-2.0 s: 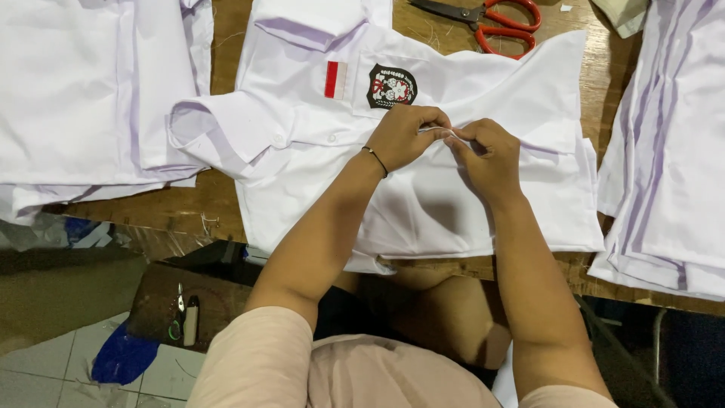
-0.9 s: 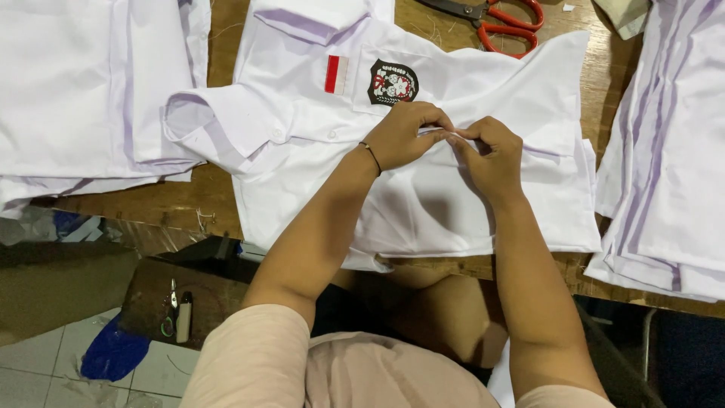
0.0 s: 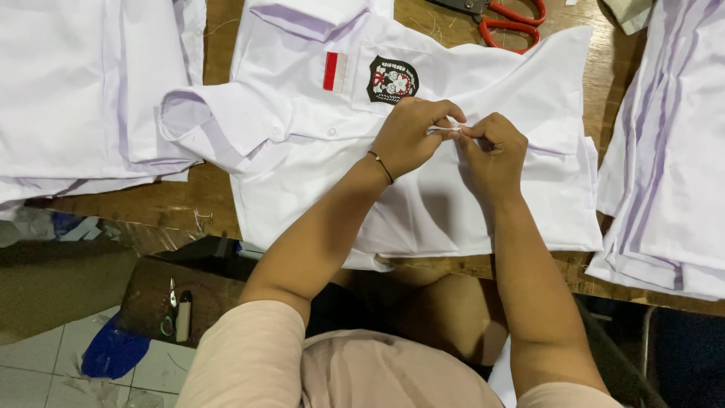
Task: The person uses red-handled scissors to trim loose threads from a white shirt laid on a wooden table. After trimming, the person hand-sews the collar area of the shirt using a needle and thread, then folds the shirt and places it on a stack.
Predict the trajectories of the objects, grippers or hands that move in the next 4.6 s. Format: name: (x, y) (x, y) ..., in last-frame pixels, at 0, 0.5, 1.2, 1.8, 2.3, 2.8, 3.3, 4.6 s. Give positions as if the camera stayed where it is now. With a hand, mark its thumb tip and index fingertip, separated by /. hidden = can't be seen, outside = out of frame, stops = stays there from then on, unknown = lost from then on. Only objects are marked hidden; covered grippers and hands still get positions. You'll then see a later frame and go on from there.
left hand: (458, 134)/(462, 122) (454, 133)/(457, 123) (460, 143)/(462, 132) (512, 137)/(522, 124) (517, 116)/(519, 110) (517, 132)/(518, 123) stops
right hand: (452, 127)/(463, 138) (458, 125)/(459, 134) (491, 152)/(511, 129) (522, 157)/(542, 119) (503, 150)/(519, 140) (518, 164)/(530, 155) (513, 143)/(526, 134) (515, 140)/(532, 131)

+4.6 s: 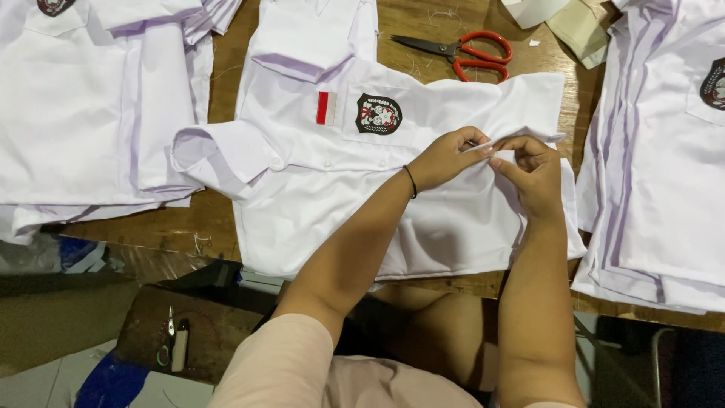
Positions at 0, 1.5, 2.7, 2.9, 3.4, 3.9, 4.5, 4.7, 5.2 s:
left hand: (489, 151)/(488, 149) (483, 142)/(483, 142) (483, 144)/(486, 141) (486, 143)/(488, 141) (486, 145)/(486, 132) (484, 142)/(480, 142) (491, 140)/(481, 147) (490, 140)/(483, 145) (493, 145)/(495, 134)
right hand: (486, 161)/(501, 153) (482, 146)/(491, 125) (486, 144)/(494, 141) (487, 143)/(494, 136) (485, 141)/(489, 138) (483, 137)/(489, 136) (487, 132)/(491, 133) (491, 132)/(491, 135) (519, 141)/(514, 135)

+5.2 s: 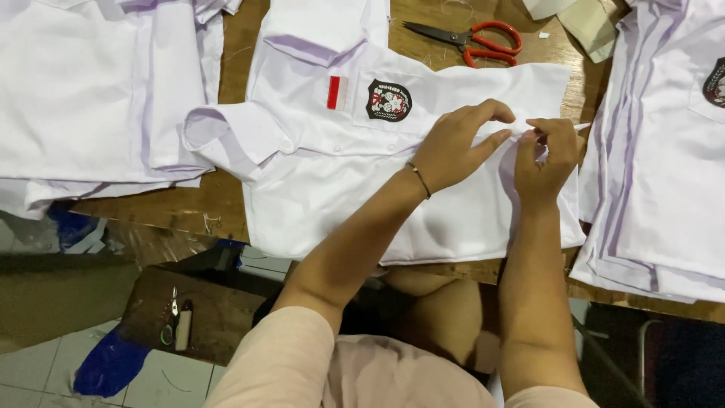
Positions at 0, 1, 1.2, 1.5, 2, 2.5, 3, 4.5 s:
white shirt with badge and flag patch: (410, 154) (408, 153) (411, 154) (408, 156) (404, 162) (410, 161) (405, 164) (404, 168)
left hand: (505, 133)/(506, 122) (253, 195)/(250, 170) (250, 193)/(242, 166) (250, 191)/(238, 168) (232, 185)/(241, 171) (237, 187)/(247, 176) (239, 186)/(250, 173) (331, 219)/(324, 180)
right hand: (528, 131)/(523, 125) (543, 132)/(578, 160) (564, 133)/(611, 160) (584, 127)/(590, 169) (560, 172)/(571, 140) (547, 185)/(567, 149) (565, 185)/(572, 156) (379, 228)/(397, 188)

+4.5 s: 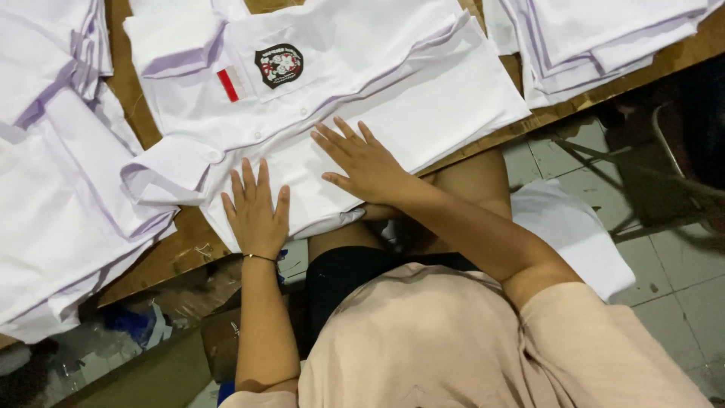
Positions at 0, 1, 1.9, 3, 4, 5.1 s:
white shirt with badge and flag patch: (328, 111) (328, 111) (328, 111) (328, 111) (353, 98) (366, 90)
left hand: (284, 188)/(262, 161) (343, 158)/(326, 128) (292, 180)/(266, 154) (171, 247)/(145, 229) (247, 173)/(245, 197) (291, 200)/(296, 168)
right hand: (328, 171)/(321, 129) (342, 162)/(332, 127) (339, 145)/(325, 117) (420, 89)/(416, 75) (310, 147)/(298, 105) (329, 158)/(304, 158)

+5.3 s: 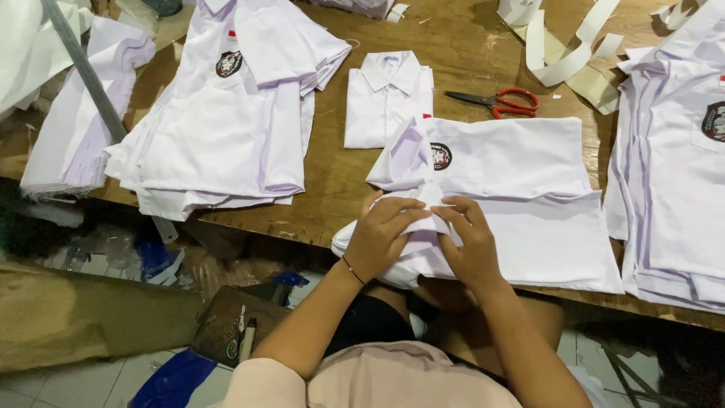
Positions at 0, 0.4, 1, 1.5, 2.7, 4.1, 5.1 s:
left hand: (406, 227)/(426, 215) (367, 213)/(383, 207) (347, 218)/(360, 220) (376, 230)/(393, 223) (355, 224)/(359, 216) (371, 220)/(371, 230) (415, 213)/(410, 197)
right hand: (443, 225)/(436, 208) (429, 221)/(422, 206) (412, 228)/(410, 224) (408, 238)/(399, 235) (434, 218)/(433, 215) (470, 218)/(497, 202) (434, 225)/(447, 203)

